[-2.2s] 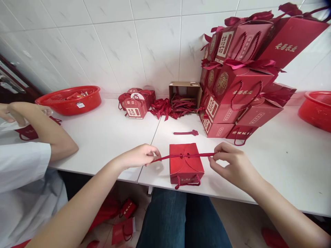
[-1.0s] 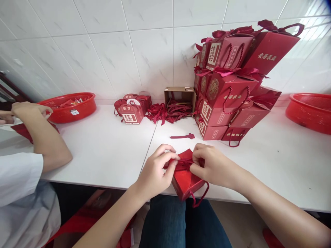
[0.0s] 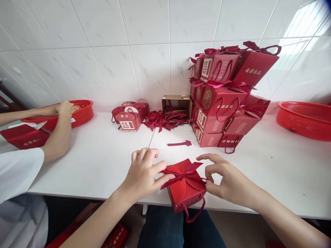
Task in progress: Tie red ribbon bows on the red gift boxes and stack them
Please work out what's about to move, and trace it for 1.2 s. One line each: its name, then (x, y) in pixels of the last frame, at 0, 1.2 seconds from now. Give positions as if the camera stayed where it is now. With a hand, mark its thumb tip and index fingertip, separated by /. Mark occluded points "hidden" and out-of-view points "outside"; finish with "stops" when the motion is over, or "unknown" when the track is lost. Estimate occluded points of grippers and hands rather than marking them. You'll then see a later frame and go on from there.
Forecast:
red gift box with red cord handle: (185, 185) (296, 97)
red satin ribbon: (183, 175) (310, 74)
left hand: (172, 173)/(163, 171) (195, 174)/(187, 165)
right hand: (210, 181)/(215, 186) (269, 107)/outside

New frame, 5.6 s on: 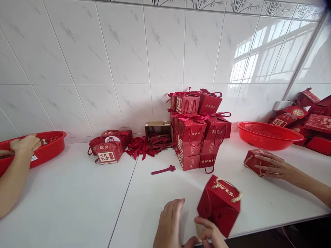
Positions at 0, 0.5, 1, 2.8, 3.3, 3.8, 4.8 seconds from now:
red gift box with gold rope handle: hidden hidden (175, 204) (175, 202) (175, 202) (175, 202) (180, 198)
red satin ribbon: hidden hidden hidden hidden (230, 212) (227, 206) (203, 206)

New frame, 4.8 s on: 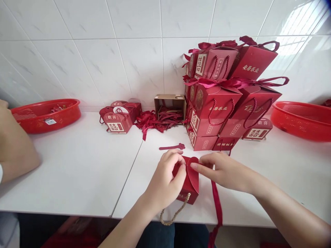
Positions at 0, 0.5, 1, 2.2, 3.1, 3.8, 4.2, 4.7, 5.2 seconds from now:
red gift box with gold rope handle: (186, 179) (180, 179) (178, 181) (183, 185) stops
red satin ribbon: (216, 196) (197, 179) (198, 158) (177, 173) (184, 175) (184, 175) (185, 178) (183, 176) (183, 175)
left hand: (182, 164)/(185, 170) (174, 167)/(176, 159) (165, 167)/(163, 167) (128, 177)/(125, 181) (166, 173)/(170, 173) (171, 168)/(156, 180) (165, 175)/(154, 188) (157, 179)/(150, 190) (145, 185)/(142, 190)
right hand: (193, 163)/(203, 173) (195, 141)/(194, 149) (246, 119)/(230, 139) (205, 175)/(200, 159) (203, 179)/(200, 176) (200, 172)/(211, 176) (200, 178)/(217, 180) (213, 176)/(227, 182) (226, 178)/(224, 182)

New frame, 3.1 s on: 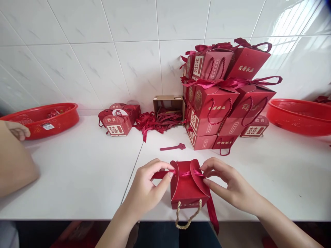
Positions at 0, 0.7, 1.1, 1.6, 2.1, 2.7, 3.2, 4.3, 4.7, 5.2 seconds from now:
red gift box with gold rope handle: (188, 184) (188, 184) (188, 185) (186, 184) (187, 183) (183, 189) stops
red satin ribbon: (187, 174) (187, 174) (187, 177) (186, 176) (185, 174) (184, 172) (185, 172) (181, 179) (185, 136) (179, 155)
left hand: (169, 172)/(173, 173) (173, 168)/(160, 180) (168, 175)/(157, 189) (160, 180)/(153, 191) (148, 186)/(145, 191) (144, 170)/(145, 164) (129, 164)/(133, 161) (154, 129)/(160, 133) (183, 138)/(186, 142) (176, 149)/(178, 163)
right hand: (206, 177)/(202, 174) (202, 171)/(213, 174) (202, 177)/(218, 178) (215, 174)/(229, 179) (227, 176)/(226, 179) (220, 163)/(218, 159) (226, 159)/(227, 156) (217, 114)/(204, 121) (186, 142)/(185, 148) (195, 152)/(178, 154)

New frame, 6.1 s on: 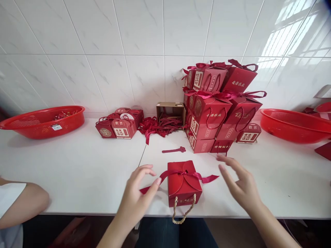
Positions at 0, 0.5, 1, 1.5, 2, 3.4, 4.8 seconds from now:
red gift box with gold rope handle: (184, 183) (184, 181) (187, 185) (195, 199) (189, 193) (185, 188) (206, 156)
red satin ribbon: (184, 174) (184, 173) (186, 176) (192, 182) (191, 182) (184, 179) (210, 144)
left hand: (157, 179)/(155, 179) (177, 174)/(170, 174) (163, 193)/(165, 199) (185, 187)/(195, 183) (182, 186)/(193, 188) (168, 173)/(165, 177) (183, 185)/(184, 179)
right hand: (220, 166)/(216, 157) (194, 171)/(195, 158) (210, 175)/(211, 183) (188, 184)/(192, 189) (194, 190)/(200, 188) (205, 187)/(208, 190) (201, 164)/(215, 150)

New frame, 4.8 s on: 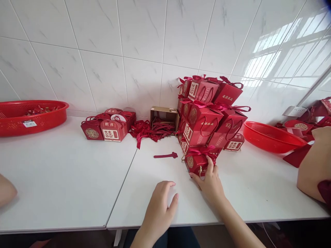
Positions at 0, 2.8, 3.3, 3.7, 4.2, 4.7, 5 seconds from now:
red gift box with gold rope handle and printed flap: (234, 143) (234, 143) (234, 143) (234, 143) (168, 184) stops
red satin ribbon: hidden hidden (227, 213) (220, 214) (205, 207) (201, 207) (183, 194)

